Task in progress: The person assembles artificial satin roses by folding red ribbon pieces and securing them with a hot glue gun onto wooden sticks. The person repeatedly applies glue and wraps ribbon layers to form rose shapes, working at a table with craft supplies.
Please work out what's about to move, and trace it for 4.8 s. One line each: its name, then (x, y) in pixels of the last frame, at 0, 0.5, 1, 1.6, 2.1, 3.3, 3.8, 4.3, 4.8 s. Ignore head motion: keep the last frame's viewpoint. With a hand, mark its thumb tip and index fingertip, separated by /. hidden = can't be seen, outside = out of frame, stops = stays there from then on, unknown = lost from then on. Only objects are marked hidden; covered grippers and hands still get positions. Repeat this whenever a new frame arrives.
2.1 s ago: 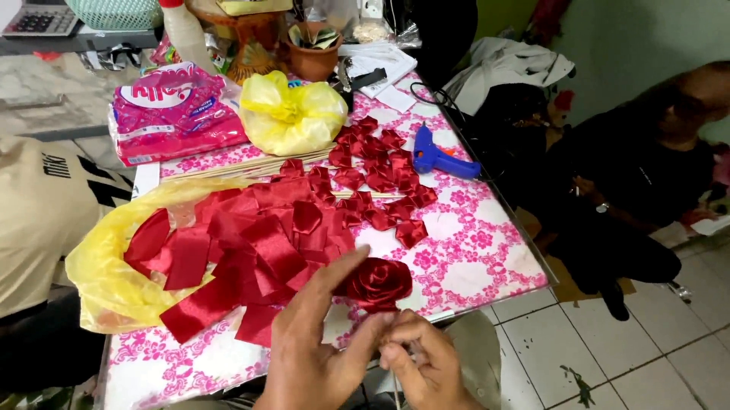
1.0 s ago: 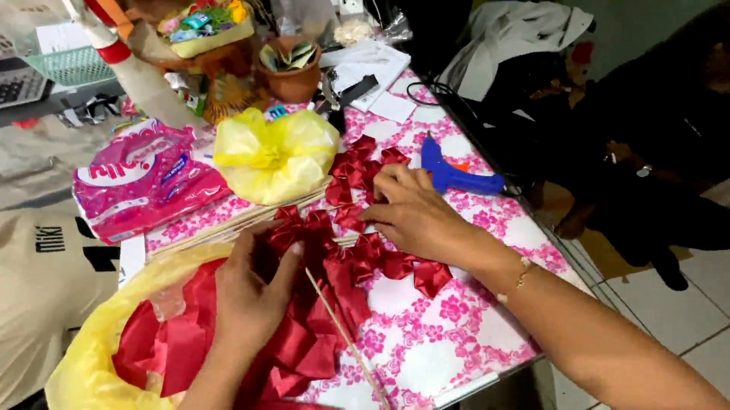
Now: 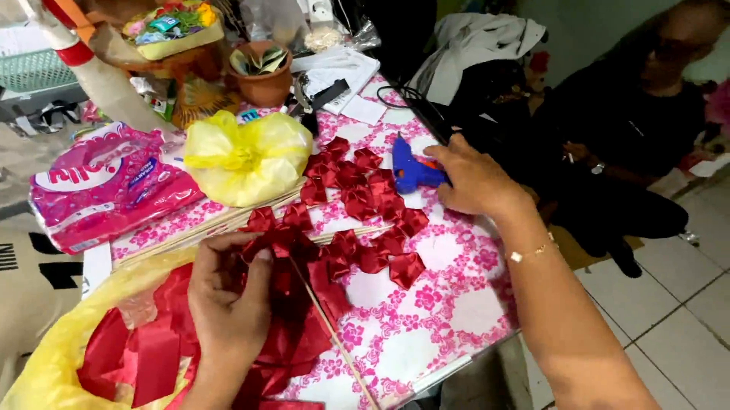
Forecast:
blue hot glue gun: (415, 171) (410, 127) (375, 192) (348, 220) (332, 251) (329, 256) (330, 253) (330, 246) (337, 233)
folded red satin petal: (253, 246) (248, 251) (301, 265) (236, 237) (225, 233) (229, 234) (223, 233) (226, 232) (231, 235)
left hand: (263, 251)/(253, 238) (255, 255)/(250, 238) (312, 273)/(314, 254) (241, 260)/(236, 213) (228, 260)/(221, 208) (228, 264)/(227, 210) (225, 261)/(218, 209) (228, 263)/(223, 208) (229, 266)/(227, 211)
right hand: (439, 188)/(425, 155) (402, 165)/(417, 141) (333, 247)/(341, 222) (343, 251)/(340, 227) (326, 274)/(347, 269) (329, 276)/(344, 269) (331, 273)/(344, 266) (329, 263)/(345, 258) (333, 254)/(347, 249)

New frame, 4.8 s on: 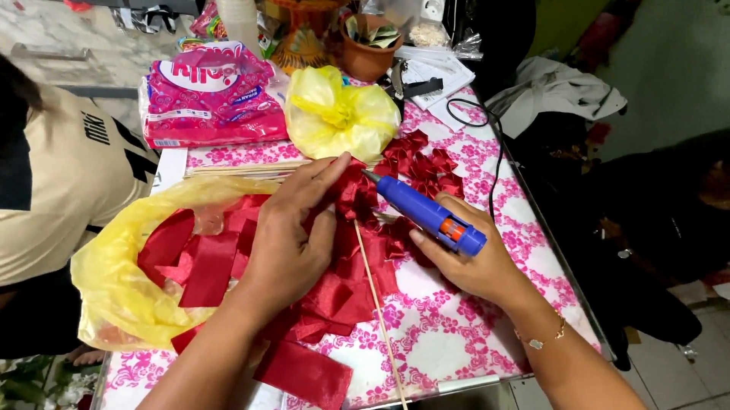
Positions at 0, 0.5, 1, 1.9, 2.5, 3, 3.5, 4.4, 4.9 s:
blue hot glue gun: (428, 214) (428, 215) (421, 222) (422, 230) (457, 196) (497, 183) (548, 199) stops
folded red satin petal: (350, 179) (351, 182) (351, 179) (352, 182) (342, 175) (338, 172) (347, 175) (395, 243) (398, 216)
left hand: (323, 208)/(348, 155) (326, 211)/(353, 158) (324, 209)/(349, 157) (323, 209)/(348, 153) (320, 200)/(338, 142) (317, 204)/(323, 138) (328, 213)/(324, 147) (370, 263)/(375, 191) (359, 231)/(367, 191)
right hand: (410, 234)/(425, 234) (411, 232)/(428, 234) (406, 239)/(428, 240) (409, 249)/(424, 248) (440, 217)/(461, 210) (491, 210)/(506, 191) (455, 189)/(450, 175) (405, 237)/(400, 229) (413, 218)/(422, 216)

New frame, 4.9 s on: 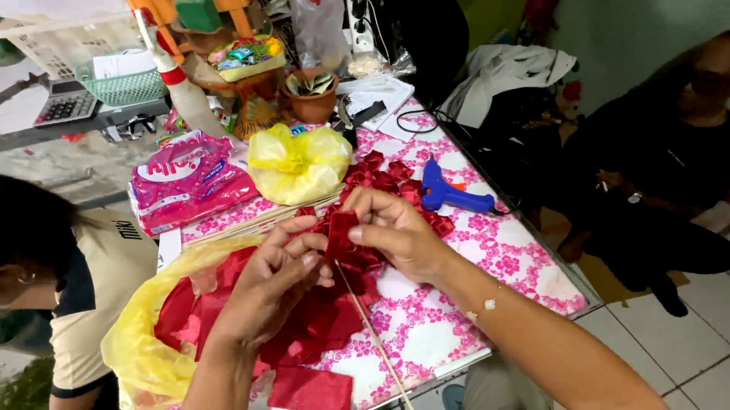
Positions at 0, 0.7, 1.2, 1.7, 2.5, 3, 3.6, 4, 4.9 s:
red satin rose on wooden stick: (336, 260) (331, 225) (363, 215) (355, 216) (353, 213) (355, 210) (356, 209) (355, 209) (357, 202)
folded red satin petal: (342, 236) (411, 201) hidden hidden hidden hidden hidden hidden hidden
left hand: (314, 257)/(317, 222) (335, 249)/(332, 254) (347, 255)/(349, 252) (353, 258)/(344, 257) (356, 260)/(344, 241) (357, 260)/(347, 231) (347, 255)/(336, 232) (345, 255)/(331, 229) (346, 255)/(338, 225)
right hand: (351, 234)/(358, 230) (384, 210)/(380, 199) (408, 213)/(410, 206) (380, 225)/(378, 220) (376, 223)/(376, 216) (376, 221)/(375, 216) (351, 233)/(359, 194) (347, 233)/(360, 193) (348, 232)/(363, 187)

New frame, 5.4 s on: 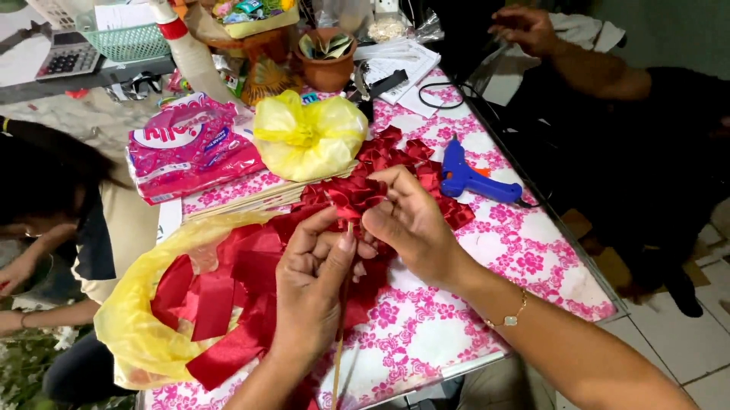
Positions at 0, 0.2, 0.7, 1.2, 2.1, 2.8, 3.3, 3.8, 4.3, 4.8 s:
red satin rose on wooden stick: (354, 197) (345, 204) (335, 196) (349, 198) (336, 207) (331, 203) (330, 194) (370, 215) outside (438, 221)
folded red satin petal: hidden hidden hidden hidden hidden hidden hidden hidden (339, 297) (350, 259)
left hand: (348, 242)/(342, 211) (335, 236)/(338, 221) (327, 222)/(326, 213) (347, 213)/(348, 232) (351, 227)/(312, 268) (350, 226)/(315, 263) (338, 220)/(337, 213) (391, 265)/(399, 268) outside (366, 282)/(366, 238)
right hand: (365, 218)/(364, 188) (357, 231)/(360, 202) (335, 262)/(337, 259) (344, 265)/(343, 268) (350, 275)/(348, 273) (356, 265)/(359, 266) (362, 256)/(363, 259) (409, 277)/(411, 284) outside/(437, 409) (445, 291)/(438, 300)

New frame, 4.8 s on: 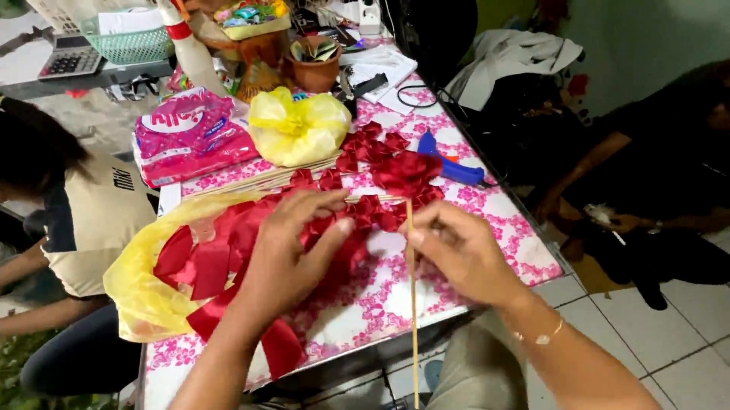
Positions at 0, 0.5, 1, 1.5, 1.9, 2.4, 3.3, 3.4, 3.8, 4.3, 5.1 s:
blue hot glue gun: (449, 165) (449, 165) (449, 165) (449, 165) (449, 165) (425, 153) (405, 165) (396, 175) (389, 190) stops
red satin rose on wooden stick: (406, 175) (361, 121) (364, 140) (359, 147) (352, 171) (344, 184) stops
folded red satin petal: (335, 213) (341, 212) (348, 207) (328, 183) (319, 163) (309, 163) (308, 158) stops
left hand: (348, 225)/(348, 192) (348, 234)/(352, 199) (354, 227)/(361, 206) (325, 192)/(344, 179) (314, 178)/(314, 166) (302, 178)/(306, 153) (302, 183)/(313, 141) (301, 184)/(314, 142) (304, 186)/(317, 141) (306, 185)/(318, 140) (301, 181)/(312, 136)
right hand: (413, 234)/(408, 244) (375, 162)/(372, 168) (378, 177)/(374, 182) (376, 186)/(372, 189) (377, 208)/(374, 211) (420, 174)/(417, 156) (389, 186)/(400, 204) (387, 195)/(396, 203) (378, 203)/(389, 199) stops

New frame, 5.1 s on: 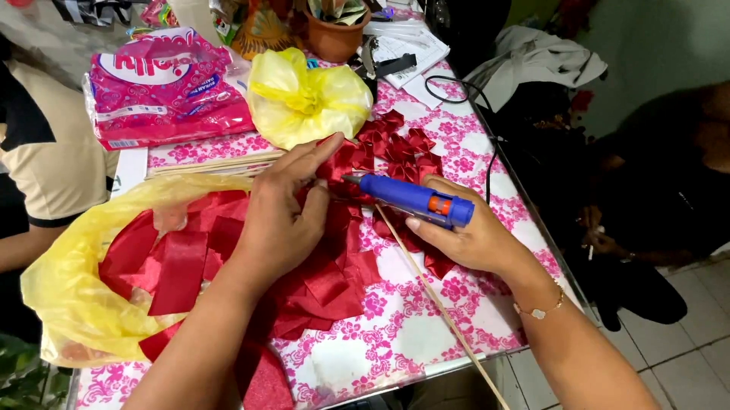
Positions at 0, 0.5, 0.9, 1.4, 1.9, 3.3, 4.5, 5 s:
blue hot glue gun: (413, 198) (420, 191) (426, 185) (422, 188) (412, 202) (474, 162) (500, 178) (500, 178)
folded red satin petal: (343, 163) (341, 168) (344, 169) (340, 168) (337, 163) (325, 149) (405, 219) (458, 165)
left hand: (317, 186)/(343, 131) (317, 188)/(346, 131) (322, 190)/(351, 134) (321, 189)/(348, 131) (318, 186)/(342, 129) (309, 181)/(318, 119) (378, 246)/(372, 165) (388, 217)/(371, 231)
right hand: (406, 218)/(420, 220) (408, 210)/(423, 212) (410, 207)/(423, 207) (407, 212)/(421, 213) (406, 223)/(420, 223) (475, 189)/(488, 164) (403, 207)/(385, 193) (457, 157)/(455, 156)

